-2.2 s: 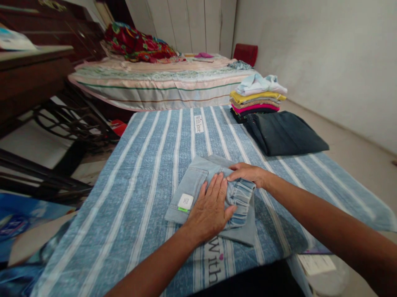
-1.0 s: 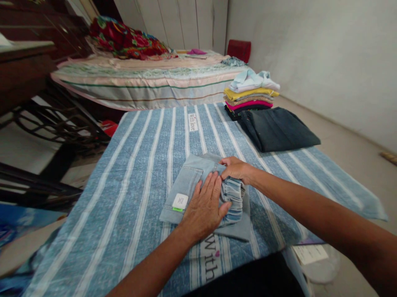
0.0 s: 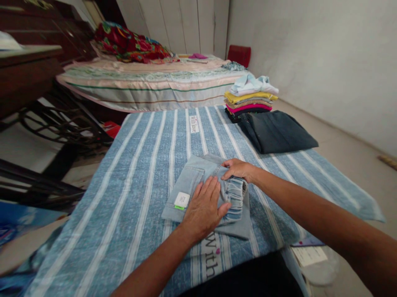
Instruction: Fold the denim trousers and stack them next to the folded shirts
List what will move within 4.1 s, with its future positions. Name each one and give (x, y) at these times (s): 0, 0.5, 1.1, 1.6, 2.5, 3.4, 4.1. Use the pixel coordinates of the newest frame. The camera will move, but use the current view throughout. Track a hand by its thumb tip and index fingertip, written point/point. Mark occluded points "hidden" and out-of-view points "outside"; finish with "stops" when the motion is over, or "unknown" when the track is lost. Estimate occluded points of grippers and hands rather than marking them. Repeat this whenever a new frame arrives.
light blue denim trousers: (207, 195) (208, 192) (206, 193) (181, 203) (197, 199) (207, 199) (210, 196)
left hand: (228, 204)/(221, 185) (222, 227)/(219, 197) (215, 224)/(207, 187) (152, 189)/(150, 171) (127, 192)/(124, 186) (129, 201)/(125, 199) (137, 185)/(149, 180)
right hand: (223, 180)/(219, 172) (222, 180)/(219, 174) (228, 152)/(215, 163) (192, 136)/(180, 143) (237, 183)/(242, 184) (241, 178)/(244, 179) (242, 176)/(244, 180)

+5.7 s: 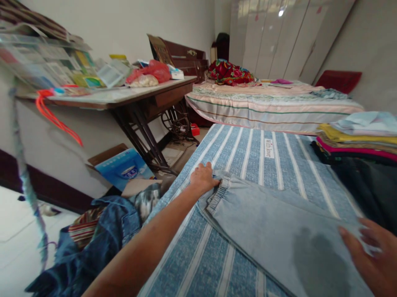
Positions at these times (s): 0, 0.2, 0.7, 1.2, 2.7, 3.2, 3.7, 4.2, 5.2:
light blue denim trousers: (276, 229) (288, 224) (263, 213) (261, 211) (240, 218) (249, 215) (256, 215) (254, 216) (255, 225)
left hand: (219, 182)/(209, 167) (218, 183)/(208, 167) (205, 181)/(198, 181) (199, 191)/(196, 189) (211, 195)/(217, 190) (214, 195)/(220, 185) (220, 178)/(223, 180) (224, 181)/(229, 182) (218, 168)/(224, 171)
right hand: (332, 231)/(343, 222) (233, 201)/(229, 187) (215, 188)/(217, 189) (210, 187)/(217, 191) (212, 189)/(222, 194) (229, 173)/(232, 175) (228, 169)/(236, 170) (224, 170)/(229, 171) (209, 174)/(218, 184)

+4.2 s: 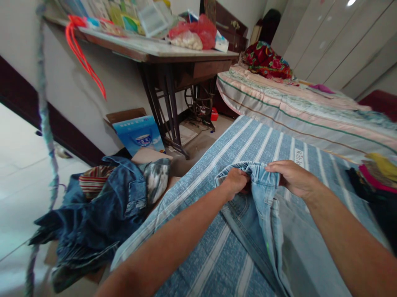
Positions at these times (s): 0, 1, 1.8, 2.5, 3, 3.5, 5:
light blue denim trousers: (288, 233) (288, 244) (314, 244) (315, 249) (311, 245) (309, 248) (305, 246)
left hand: (250, 181)/(256, 183) (248, 166)/(254, 170) (237, 173)/(237, 167) (226, 172)/(226, 166) (240, 186)/(246, 180) (243, 174)/(248, 166) (242, 175)/(246, 174)
right hand: (263, 172)/(268, 174) (246, 171)/(251, 184) (230, 192)/(235, 191) (228, 194)/(234, 183) (246, 193)/(248, 180) stops

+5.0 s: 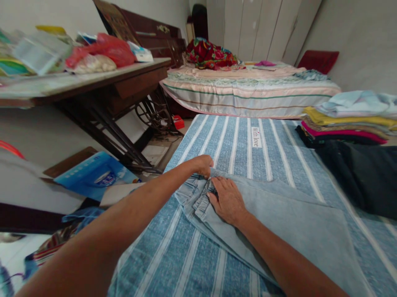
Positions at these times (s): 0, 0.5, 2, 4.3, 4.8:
light blue denim trousers: (270, 219) (272, 223) (269, 223) (318, 229) (313, 223)
left hand: (205, 178)/(209, 175) (194, 176)/(193, 166) (190, 198)/(188, 193) (272, 224)/(279, 188) (264, 204)/(263, 172)
right hand: (210, 193)/(211, 180) (198, 211)/(202, 189) (195, 200)/(200, 188) (281, 189)/(268, 192) (291, 207)/(270, 207)

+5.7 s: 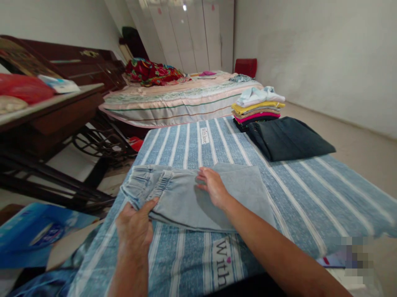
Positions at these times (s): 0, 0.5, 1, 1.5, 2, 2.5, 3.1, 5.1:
light blue denim trousers: (202, 200) (203, 194) (203, 198) (208, 193) (206, 187) (208, 198) (206, 194) (211, 193)
right hand: (203, 170)/(199, 173) (202, 208)/(200, 202) (197, 233)/(200, 204) (208, 220)/(201, 200) (214, 196)/(210, 198) (203, 229)/(201, 208) (194, 229)/(200, 205) (198, 219)/(194, 212)

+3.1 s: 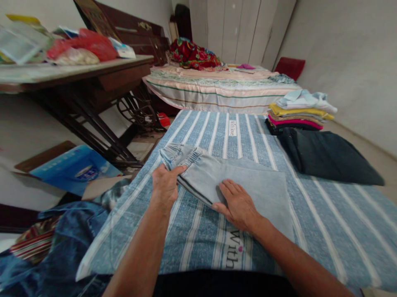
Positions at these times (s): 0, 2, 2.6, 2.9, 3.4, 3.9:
light blue denim trousers: (230, 180) (235, 180) (254, 188) (255, 187) (255, 186) (254, 190)
right hand: (212, 207)/(218, 189) (220, 199)/(215, 192) (290, 164)/(269, 171) (286, 166)/(277, 167) (278, 178)/(275, 167) (269, 181)/(265, 171)

